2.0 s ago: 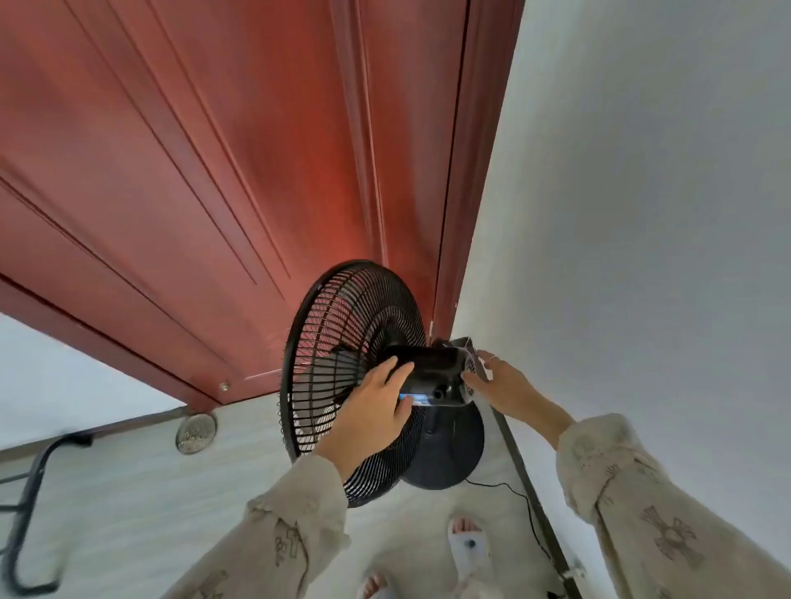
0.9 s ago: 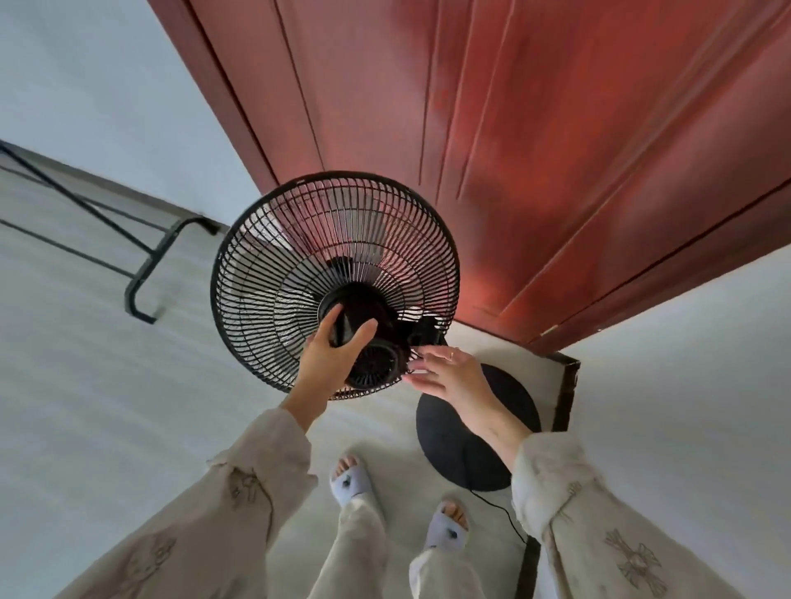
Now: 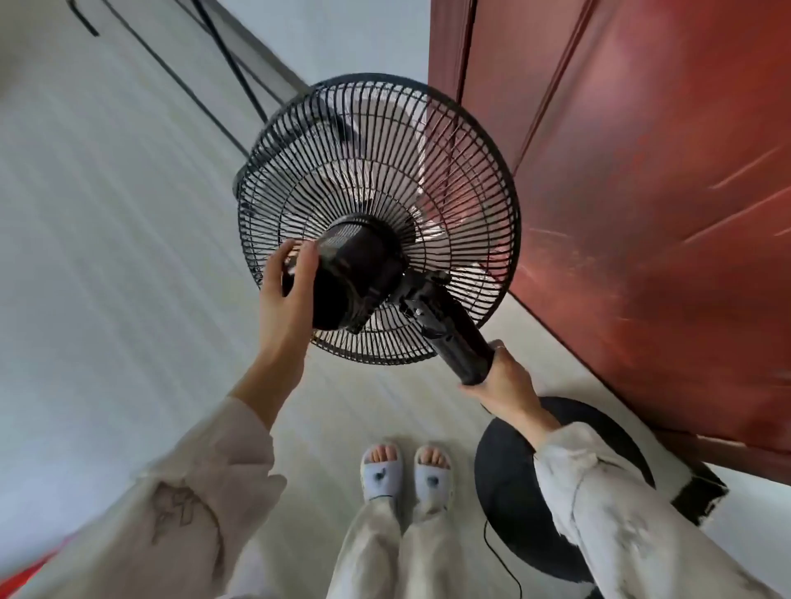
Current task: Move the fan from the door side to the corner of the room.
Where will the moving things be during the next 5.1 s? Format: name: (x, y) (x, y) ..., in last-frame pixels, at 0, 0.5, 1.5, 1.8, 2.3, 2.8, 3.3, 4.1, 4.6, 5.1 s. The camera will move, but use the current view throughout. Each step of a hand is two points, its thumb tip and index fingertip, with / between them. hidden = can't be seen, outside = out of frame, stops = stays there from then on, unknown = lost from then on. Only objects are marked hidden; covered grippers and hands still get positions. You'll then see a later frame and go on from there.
black pedestal fan: (442, 324) (332, 313) outside outside outside outside outside outside outside outside
left hand: (311, 247)/(303, 237) (347, 330)/(345, 333) outside outside outside outside outside outside outside outside
right hand: (459, 385)/(482, 358) (367, 385)/(390, 347) outside outside outside outside outside outside outside outside

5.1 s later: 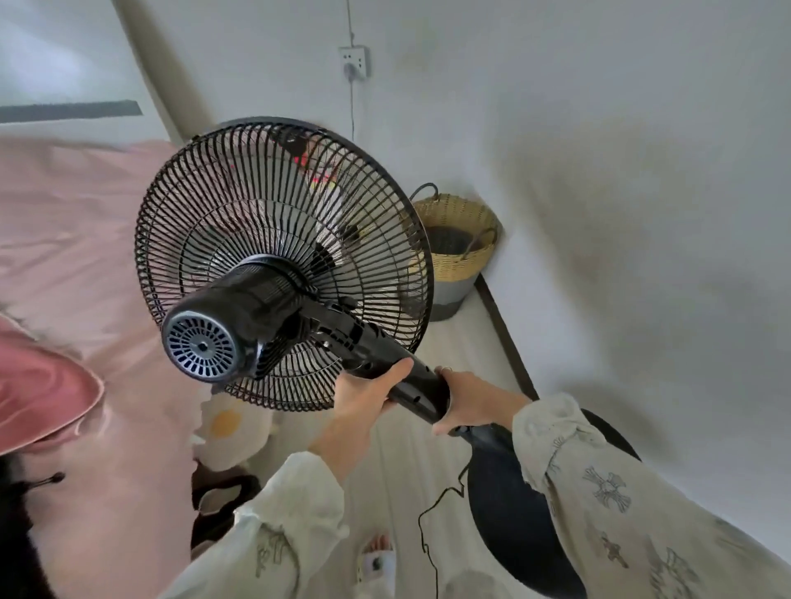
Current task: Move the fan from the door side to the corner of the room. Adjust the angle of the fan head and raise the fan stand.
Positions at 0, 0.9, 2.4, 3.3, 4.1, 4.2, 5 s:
black pedestal fan: (398, 368) (447, 292) (495, 268) (499, 271) (509, 285) (511, 285) (517, 287)
left hand: (410, 365)/(384, 357) (469, 292)/(450, 287) (502, 276)/(492, 267) (505, 275)/(497, 268) (522, 260)/(490, 239) (529, 252)/(495, 228) (536, 197)/(530, 192)
right hand: (432, 432)/(427, 392) (460, 329)/(453, 303) (482, 294)/(487, 277) (487, 300)/(490, 283) (487, 263)/(489, 250) (485, 263)/(488, 251) (492, 254)/(507, 241)

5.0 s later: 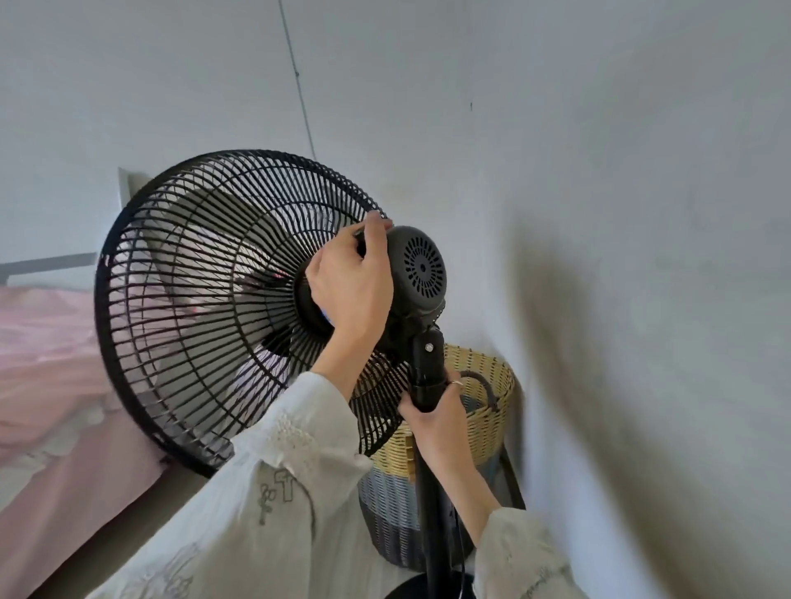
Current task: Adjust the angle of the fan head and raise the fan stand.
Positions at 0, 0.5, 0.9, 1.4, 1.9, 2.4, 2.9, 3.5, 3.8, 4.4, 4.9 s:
black pedestal fan: (428, 475) (426, 481) (413, 464) (400, 467) (410, 470) (425, 462) (428, 448) (427, 437) (425, 444) stops
left hand: (369, 208)/(389, 222) (448, 195)/(448, 213) (419, 218)/(422, 228) (383, 274)/(373, 226) (360, 465)/(371, 430) (428, 518)/(415, 478) (426, 537)/(418, 496) (449, 543)/(445, 533) (450, 531)/(434, 514) (450, 544)/(445, 536) (440, 560)/(440, 528)
right hand: (397, 392)/(429, 364) (393, 396)/(423, 370) (386, 411)/(407, 391) (381, 414)/(405, 388) (374, 432)/(395, 405) (452, 563)/(447, 546) (412, 592)/(433, 555) (412, 585)/(420, 582) (417, 578)/(418, 580) (412, 587)/(419, 584) (411, 586)/(419, 578)

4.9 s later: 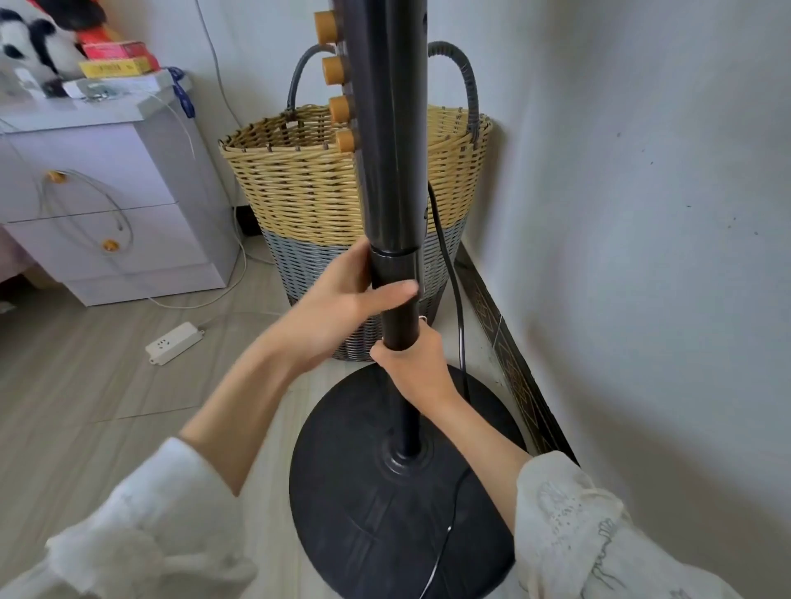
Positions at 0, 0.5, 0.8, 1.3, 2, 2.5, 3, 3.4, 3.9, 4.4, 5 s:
left hand: (422, 284)/(418, 249) (405, 277)/(406, 240) (426, 275)/(391, 239) (441, 269)/(389, 239) (428, 274)/(406, 239) (430, 287)/(416, 251) (410, 286)/(412, 252) (435, 271)/(385, 236) (433, 275)/(384, 239) (406, 276)/(411, 252) (425, 282)/(397, 243)

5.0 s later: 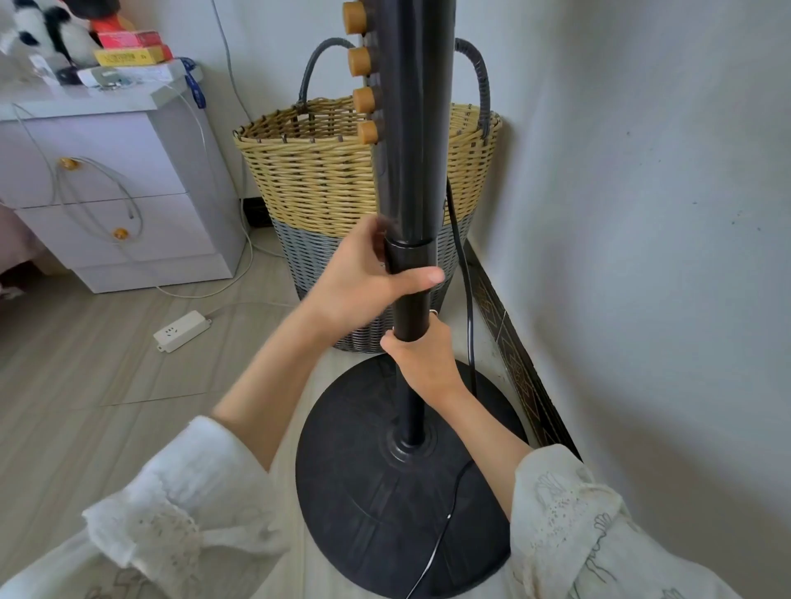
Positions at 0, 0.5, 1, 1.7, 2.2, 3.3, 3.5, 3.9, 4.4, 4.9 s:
left hand: (441, 270)/(413, 232) (439, 264)/(402, 229) (450, 259)/(401, 227) (433, 270)/(433, 240) (430, 274)/(429, 242) (443, 263)/(399, 226) (433, 269)/(426, 233) (436, 261)/(414, 228) (422, 262)/(426, 229) (456, 228)/(407, 196)

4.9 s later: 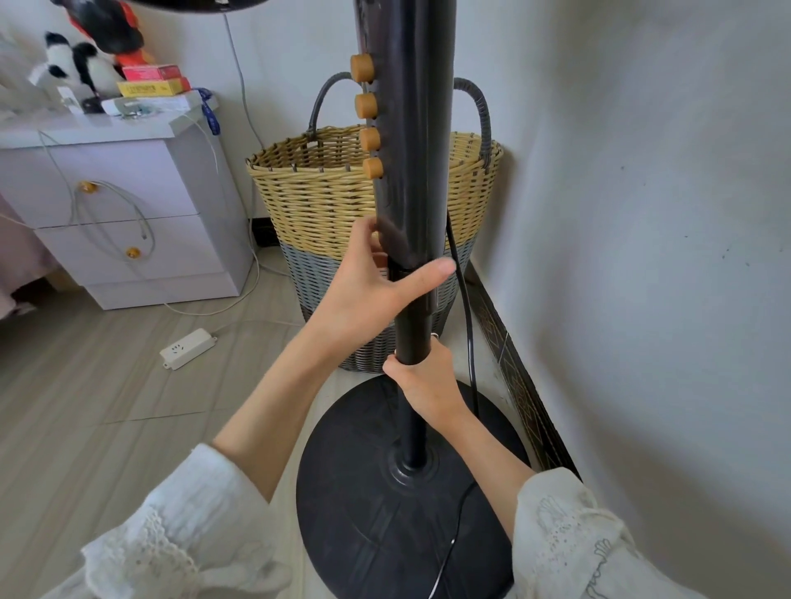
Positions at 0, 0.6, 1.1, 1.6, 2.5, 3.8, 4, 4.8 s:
black pedestal fan: (413, 153) (401, 147) (394, 74) (400, 85) (408, 30) outside outside outside
left hand: (455, 260)/(409, 228) (460, 209)/(414, 178) (458, 136)/(407, 100) (464, 211)/(433, 173) (457, 155)/(444, 189) (455, 47)/(441, 53) (471, 22)/(450, 58) (452, 182)/(432, 195)
right hand: (379, 360)/(395, 346) (382, 361)/(398, 349) (378, 364)/(390, 350) (362, 333)/(385, 327) (375, 331)/(390, 313) (374, 339)/(387, 316) (374, 337)/(388, 317) (378, 335)/(397, 316)

